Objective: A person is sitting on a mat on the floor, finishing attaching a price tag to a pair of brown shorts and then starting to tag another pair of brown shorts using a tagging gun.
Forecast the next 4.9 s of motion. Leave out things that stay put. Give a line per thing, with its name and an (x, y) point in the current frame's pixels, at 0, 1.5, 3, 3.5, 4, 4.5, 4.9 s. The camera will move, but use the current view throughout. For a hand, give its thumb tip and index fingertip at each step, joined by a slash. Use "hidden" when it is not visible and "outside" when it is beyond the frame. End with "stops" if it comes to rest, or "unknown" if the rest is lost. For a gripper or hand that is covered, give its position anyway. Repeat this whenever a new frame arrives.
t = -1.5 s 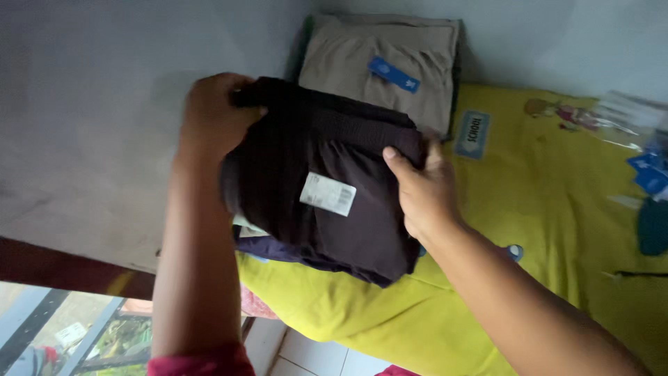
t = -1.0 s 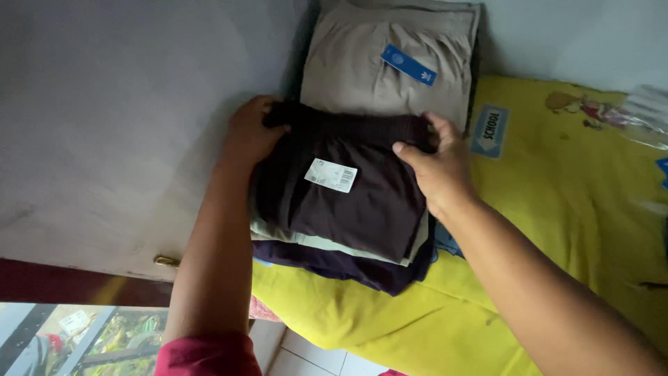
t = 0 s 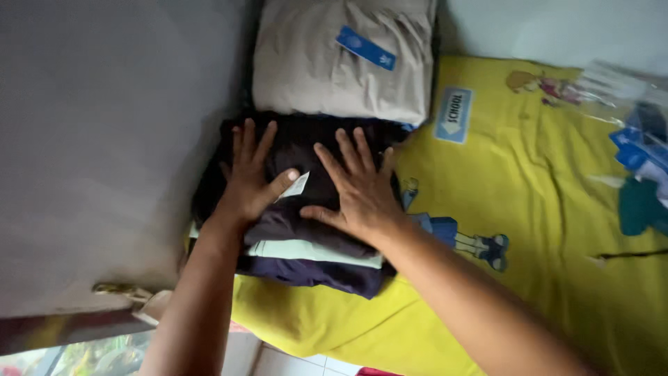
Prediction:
dark brown shorts with white tag: (303, 183) (331, 177) stops
left hand: (302, 178)/(274, 129) (490, 245)/(463, 180) outside outside outside outside outside
right hand: (302, 221)/(319, 152) (488, 221)/(485, 191) outside outside outside outside outside

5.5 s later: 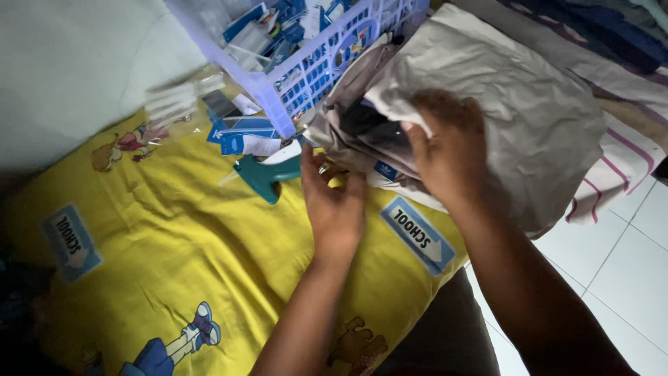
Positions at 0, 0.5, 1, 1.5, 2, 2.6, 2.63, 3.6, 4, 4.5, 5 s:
beige shorts with red logo: (496, 120) (429, 175) (343, 257) (214, 332) (192, 324) (160, 273) (157, 273) (136, 277) (145, 322) (146, 318) (185, 304)
green tagging gun: (267, 172) (267, 172) (267, 172) (267, 172) (235, 156) (222, 167) stops
left hand: (360, 181)/(307, 155) (288, 155)/(348, 152) (278, 257)/(285, 256) outside/(129, 371) (108, 317)/(77, 301) (99, 279)/(78, 273) (97, 281)/(75, 275) (81, 289)/(36, 276) (99, 307)/(91, 285) (130, 301)/(125, 276) (134, 315)/(125, 311)
right hand: (404, 128)/(408, 107) (363, 228)/(350, 208) (358, 216)/(362, 179) (294, 198)/(269, 167) (255, 167)/(254, 153) (218, 179)/(197, 147) (218, 180)/(200, 148) (243, 231)/(217, 199) (212, 245)/(200, 234) (242, 245)/(216, 254) (236, 232)/(263, 210)

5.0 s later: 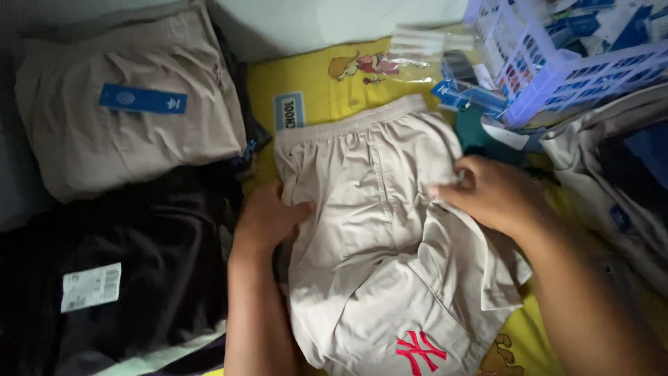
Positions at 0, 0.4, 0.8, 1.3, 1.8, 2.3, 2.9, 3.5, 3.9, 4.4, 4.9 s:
beige shorts with red logo: (391, 235) (381, 232) (384, 220) (370, 190) (375, 167) (333, 191) (335, 200) (378, 110) (375, 194) (383, 194) (352, 186)
left hand: (313, 213)/(299, 204) (280, 157)/(290, 162) (310, 230)/(293, 198) (228, 174)/(193, 150) (254, 177)/(229, 156) (227, 166)/(221, 166) (240, 168)/(238, 163) (267, 177)/(271, 187) (323, 298)/(319, 266) (312, 162)/(302, 150) (300, 156)/(266, 131)
right hand: (432, 196)/(456, 189) (420, 165)/(424, 167) (425, 181)/(428, 127) (496, 99)/(478, 54) (528, 84)/(538, 48) (439, 164)/(434, 142) (427, 219)/(438, 197) (475, 114)/(465, 84) (491, 210)/(465, 204) (445, 150)/(434, 132) (380, 139)/(373, 106)

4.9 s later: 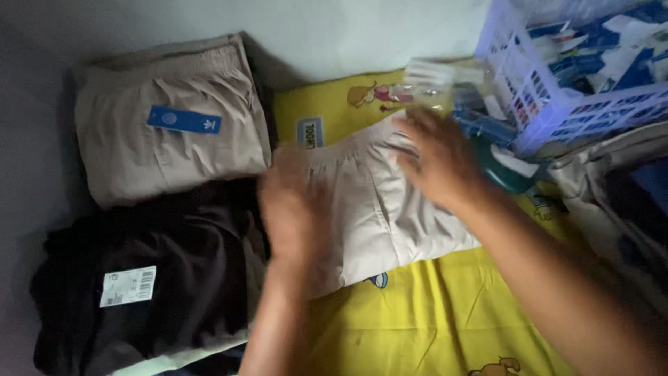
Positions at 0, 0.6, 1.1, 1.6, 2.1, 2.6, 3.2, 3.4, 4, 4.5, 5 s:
left hand: (323, 173)/(295, 150) (388, 229)/(353, 182) (371, 197)/(355, 203) (372, 198)/(360, 201) (354, 205)/(343, 195) (359, 207)/(343, 198) (363, 209)/(354, 201) (363, 209)/(354, 201) (368, 206)/(364, 204) (365, 203)/(358, 208) (357, 199)/(354, 215)
right hand: (398, 161)/(393, 131) (385, 214)/(394, 169) (393, 207)/(392, 195) (395, 204)/(394, 193) (394, 196)/(389, 194) (368, 208)/(369, 202) (375, 204)/(374, 199) (373, 205)/(373, 201) (383, 205)/(371, 203) (386, 213)/(370, 178) (375, 210)/(366, 206)

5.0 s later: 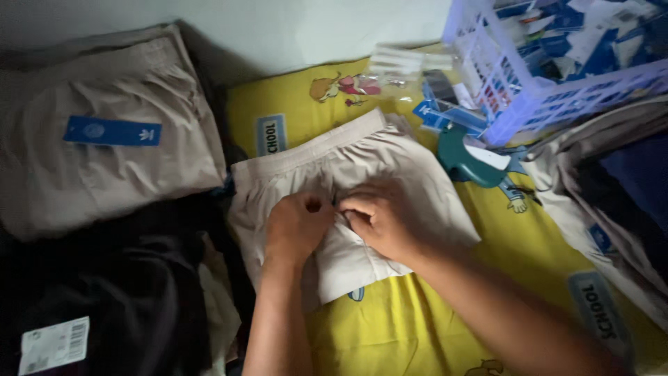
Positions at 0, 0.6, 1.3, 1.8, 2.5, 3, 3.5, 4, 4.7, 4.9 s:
green tagging gun: (471, 158) (471, 158) (471, 158) (471, 158) (471, 158) (471, 158) (471, 158) (471, 158) (461, 148) (464, 145)
blue Adidas hang tag: hidden hidden hidden (404, 103) (418, 138) (372, 220) (361, 209) (355, 211) (361, 210) (363, 210)
blue Adidas hang tag: hidden hidden hidden (441, 96) (399, 97) stops
clear plastic bag of tag fasteners: (403, 70) (403, 70) (403, 70) (369, 72) stops
left hand: (325, 205)/(324, 222) (329, 207)/(325, 213) (333, 214)/(336, 208) (336, 208)/(337, 214) (329, 208)/(334, 209) (342, 206)/(341, 205) (339, 206)/(340, 198) stops
right hand: (345, 217)/(334, 214) (422, 116)/(427, 119) (422, 112)/(430, 114) (432, 128)/(427, 124) (452, 140)/(460, 143) (356, 216)/(364, 197) (352, 202)/(351, 199) (349, 202)/(344, 193) (462, 177)/(472, 138) (467, 168)/(477, 136)

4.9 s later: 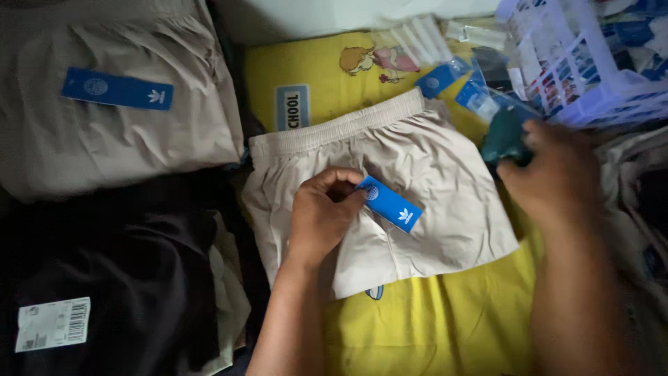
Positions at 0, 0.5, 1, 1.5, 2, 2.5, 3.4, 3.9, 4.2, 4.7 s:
beige shorts with red logo: (376, 195) (367, 196) (366, 194) (368, 196) (367, 195) (368, 196) (359, 195) stops
green tagging gun: (508, 141) (426, 209) (403, 210) (398, 212) (397, 212) (397, 209) (416, 190) stops
blue Adidas hang tag: (389, 204) (386, 204) (377, 196) (371, 189) (371, 190) (372, 200) (391, 197) (391, 201) stops
left hand: (366, 197)/(365, 186) (366, 200)/(366, 187) (368, 200)/(366, 187) (367, 199)/(365, 185) (368, 203)/(370, 190) (361, 207)/(373, 184) (392, 201)/(386, 178) (395, 204)/(390, 180) (394, 205)/(389, 179) (393, 217)/(383, 179)
right hand: (507, 167)/(525, 133) (422, 214)/(418, 197) (416, 220)/(400, 196) (414, 214)/(397, 193) (416, 214)/(397, 195) (403, 211)/(396, 193) (397, 209)/(397, 186) (399, 204)/(402, 197) (399, 200)/(408, 204) (399, 202)/(397, 195)

